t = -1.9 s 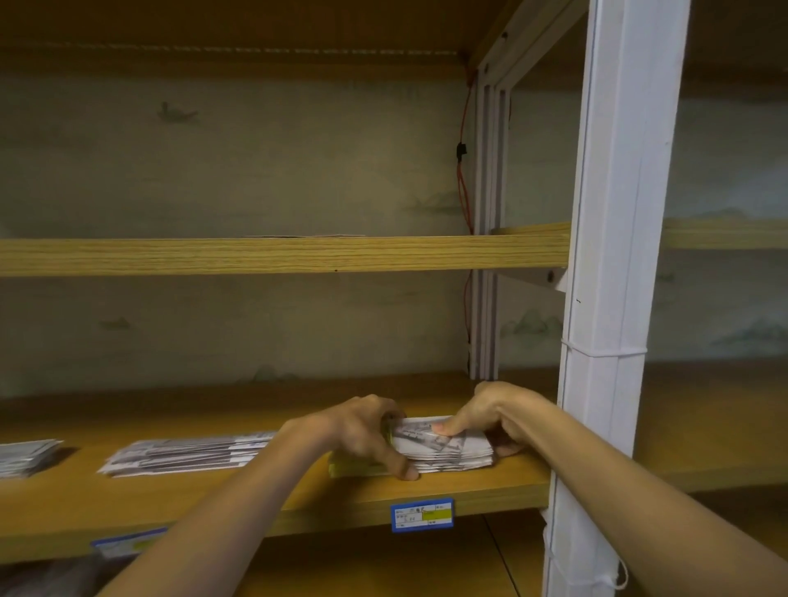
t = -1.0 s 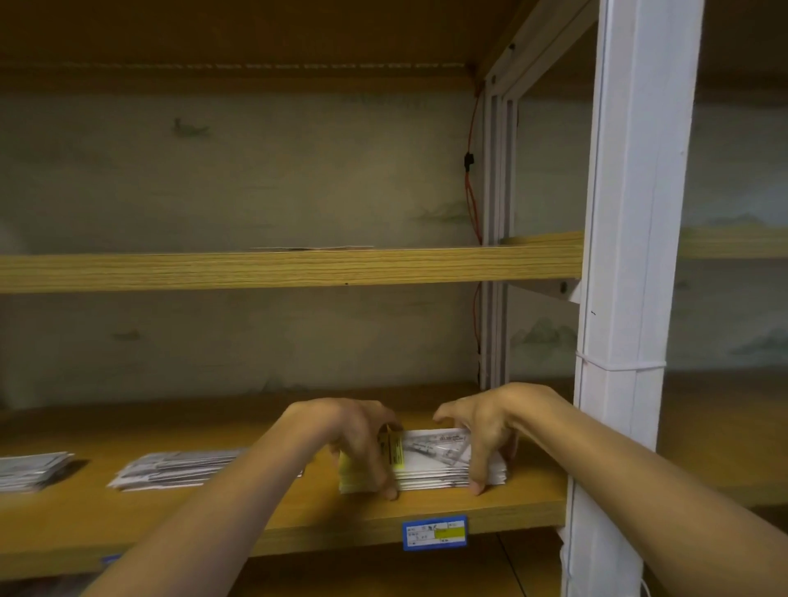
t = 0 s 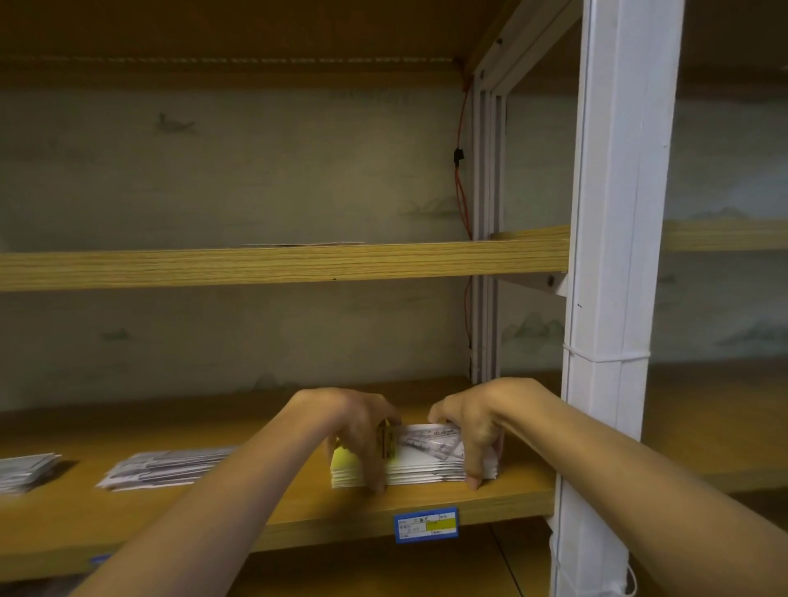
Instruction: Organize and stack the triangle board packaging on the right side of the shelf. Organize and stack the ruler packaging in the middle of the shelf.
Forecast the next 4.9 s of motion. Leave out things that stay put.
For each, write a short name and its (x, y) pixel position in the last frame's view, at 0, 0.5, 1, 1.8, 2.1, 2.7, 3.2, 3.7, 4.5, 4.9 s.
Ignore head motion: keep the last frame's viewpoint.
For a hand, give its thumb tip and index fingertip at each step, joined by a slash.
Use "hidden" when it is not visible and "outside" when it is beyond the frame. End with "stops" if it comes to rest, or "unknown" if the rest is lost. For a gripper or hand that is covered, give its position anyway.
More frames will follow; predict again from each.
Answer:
stack of yellow-topped triangle board packs: (415, 454) (415, 455) (420, 454) (397, 456) stops
stack of short white ruler packs: (179, 468) (179, 468) (179, 468) (179, 468) (179, 468) (152, 472) (142, 449) (125, 465) (115, 471) (133, 467)
left hand: (381, 490)/(402, 427) (382, 486)/(399, 432) (390, 491)/(403, 424) (241, 444)/(244, 414) (161, 470)/(177, 428) (154, 493)/(182, 455) (148, 479)/(164, 412) (152, 461)/(140, 435) (145, 479)/(145, 432) (111, 470)/(142, 439)
right hand: (476, 479)/(428, 429) (476, 478)/(434, 436) (479, 476)/(436, 438) (281, 436)/(291, 395) (223, 465)/(240, 413) (227, 481)/(247, 452) (229, 464)/(244, 436) (199, 468)/(228, 432) (196, 470)/(206, 435) (212, 463)/(212, 444)

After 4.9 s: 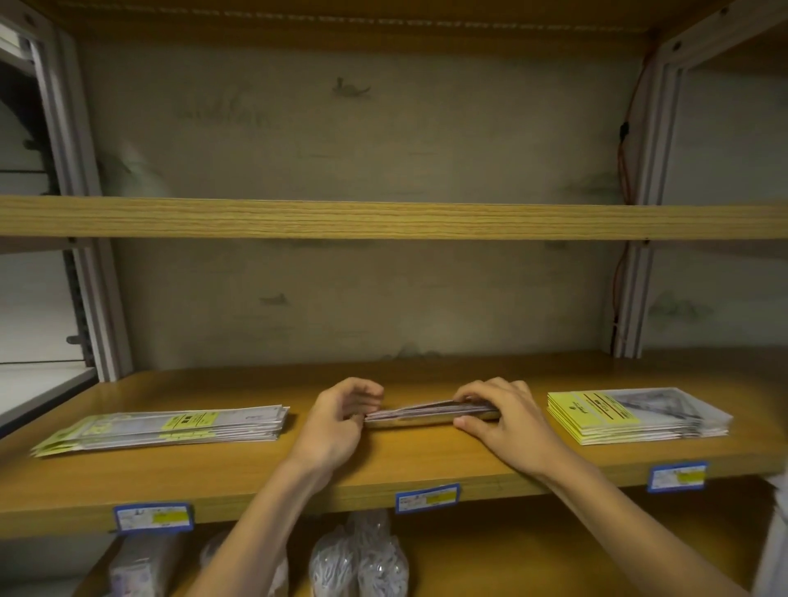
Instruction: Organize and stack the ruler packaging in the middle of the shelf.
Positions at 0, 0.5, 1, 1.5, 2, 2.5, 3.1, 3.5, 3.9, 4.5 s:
left hand: (352, 421)/(382, 393) (393, 413)/(399, 409) (400, 418)/(394, 396) (393, 434)/(405, 402) (378, 424)/(399, 397) (374, 423)/(398, 391) (369, 417)/(395, 389) (370, 417)/(396, 389) (386, 412)/(395, 388) (386, 411)/(389, 391)
right hand: (453, 417)/(449, 399) (452, 408)/(446, 390) (437, 413)/(429, 385) (446, 422)/(442, 398) (470, 421)/(466, 412) (460, 406)/(450, 393) (468, 412)/(465, 404) (449, 409)/(435, 384) (434, 414)/(425, 380) (463, 403)/(461, 372)

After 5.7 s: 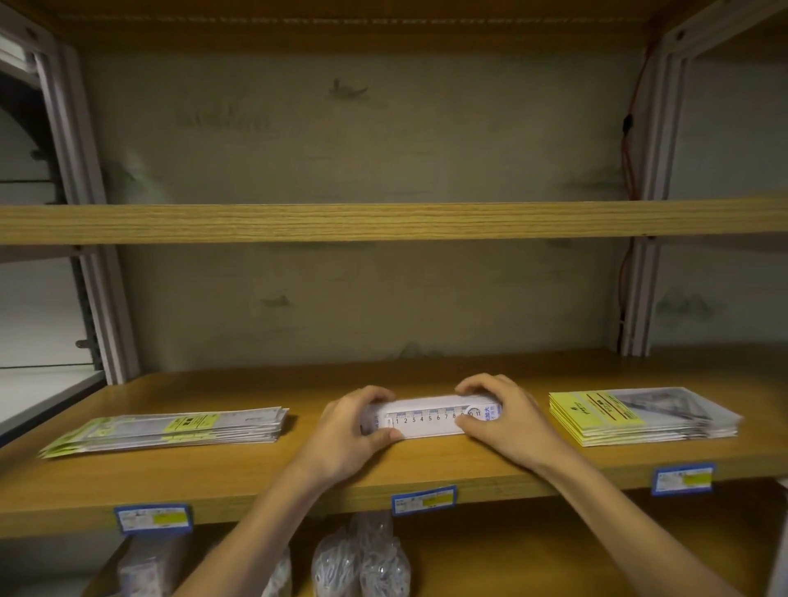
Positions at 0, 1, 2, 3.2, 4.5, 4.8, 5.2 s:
left hand: (404, 426)/(398, 389) (398, 427)/(391, 387) (416, 421)/(409, 366) (398, 442)/(395, 407) (383, 456)/(408, 414) stops
right hand: (455, 417)/(454, 391) (450, 422)/(456, 390) (464, 404)/(460, 392) (487, 434)/(469, 410) (494, 441)/(469, 415) stops

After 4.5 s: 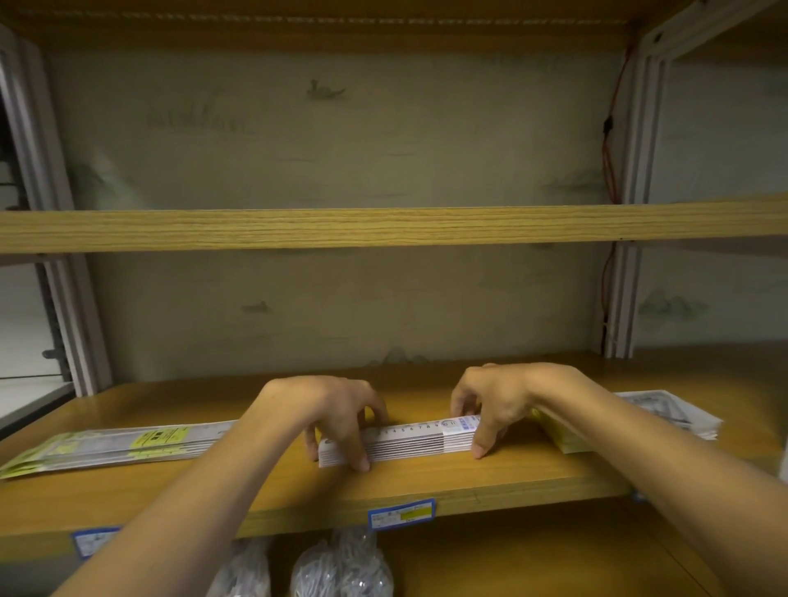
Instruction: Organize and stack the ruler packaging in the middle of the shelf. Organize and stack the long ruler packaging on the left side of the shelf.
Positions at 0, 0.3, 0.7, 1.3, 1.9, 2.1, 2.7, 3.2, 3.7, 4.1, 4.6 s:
left hand: (360, 468)/(388, 423) (361, 465)/(390, 424) (361, 465)/(390, 426) (358, 464)/(378, 429) (369, 463)/(380, 424) (368, 466)/(379, 428) (362, 465)/(377, 429) (402, 442)/(386, 406) (400, 414)/(391, 415) (326, 438)/(336, 418) (145, 425)/(161, 408)
right hand: (475, 450)/(450, 423) (480, 447)/(449, 420) (480, 453)/(450, 421) (478, 449)/(451, 418) (468, 452)/(445, 422) (467, 453)/(444, 423) (476, 452)/(445, 422) (452, 422)/(456, 403) (440, 385)/(445, 402) (402, 404)/(404, 420) (248, 389)/(254, 408)

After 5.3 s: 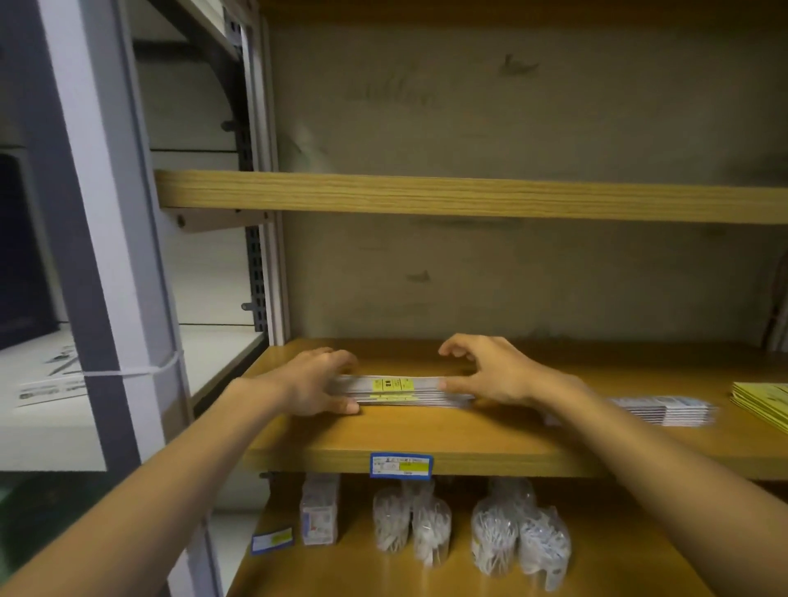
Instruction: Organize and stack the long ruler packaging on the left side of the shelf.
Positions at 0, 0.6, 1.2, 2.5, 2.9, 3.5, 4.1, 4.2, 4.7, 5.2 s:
left hand: (360, 403)/(361, 358) (355, 404)/(350, 378) (343, 402)/(349, 378) (342, 404)/(329, 367) (331, 402)/(320, 355) (295, 402)/(311, 357) (333, 399)/(324, 354) (333, 401)/(327, 358) (330, 397)/(336, 366) (330, 398)/(335, 364)
right hand: (435, 383)/(434, 348) (438, 400)/(429, 359) (438, 403)/(426, 369) (437, 392)/(433, 373) (439, 393)/(444, 373) (452, 390)/(454, 367) (446, 392)/(449, 369) (445, 391)/(450, 368) (438, 395)/(440, 368) (440, 393)/(438, 370)

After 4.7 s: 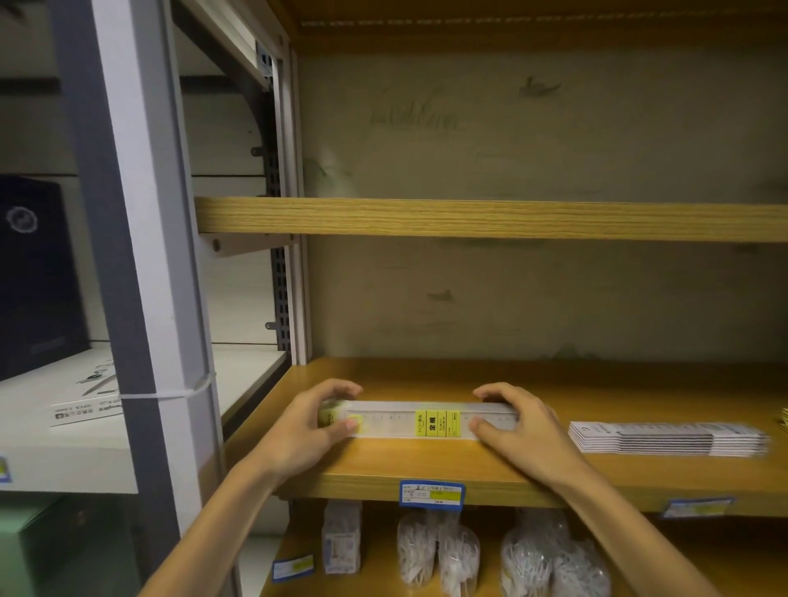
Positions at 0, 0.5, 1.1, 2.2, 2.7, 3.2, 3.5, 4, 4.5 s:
stack of long yellow-labeled ruler packs: (417, 420) (422, 421) (422, 421) (423, 422) (422, 423) (423, 423) (429, 420) (439, 421) (422, 422)
left hand: (357, 420)/(364, 388) (358, 421)/(363, 386) (361, 422)/(357, 404) (363, 427)/(362, 399) (365, 428)/(366, 396) (365, 427)/(369, 402) (372, 425)/(374, 398) (417, 440)/(407, 417) (403, 438)/(400, 415)
right hand: (468, 419)/(469, 391) (470, 417)/(467, 393) (475, 416)/(474, 395) (469, 419)/(471, 392) (467, 420)/(470, 395) (466, 421)/(467, 403) (468, 413)/(467, 399) (475, 412)/(472, 409) (491, 443)/(481, 421)

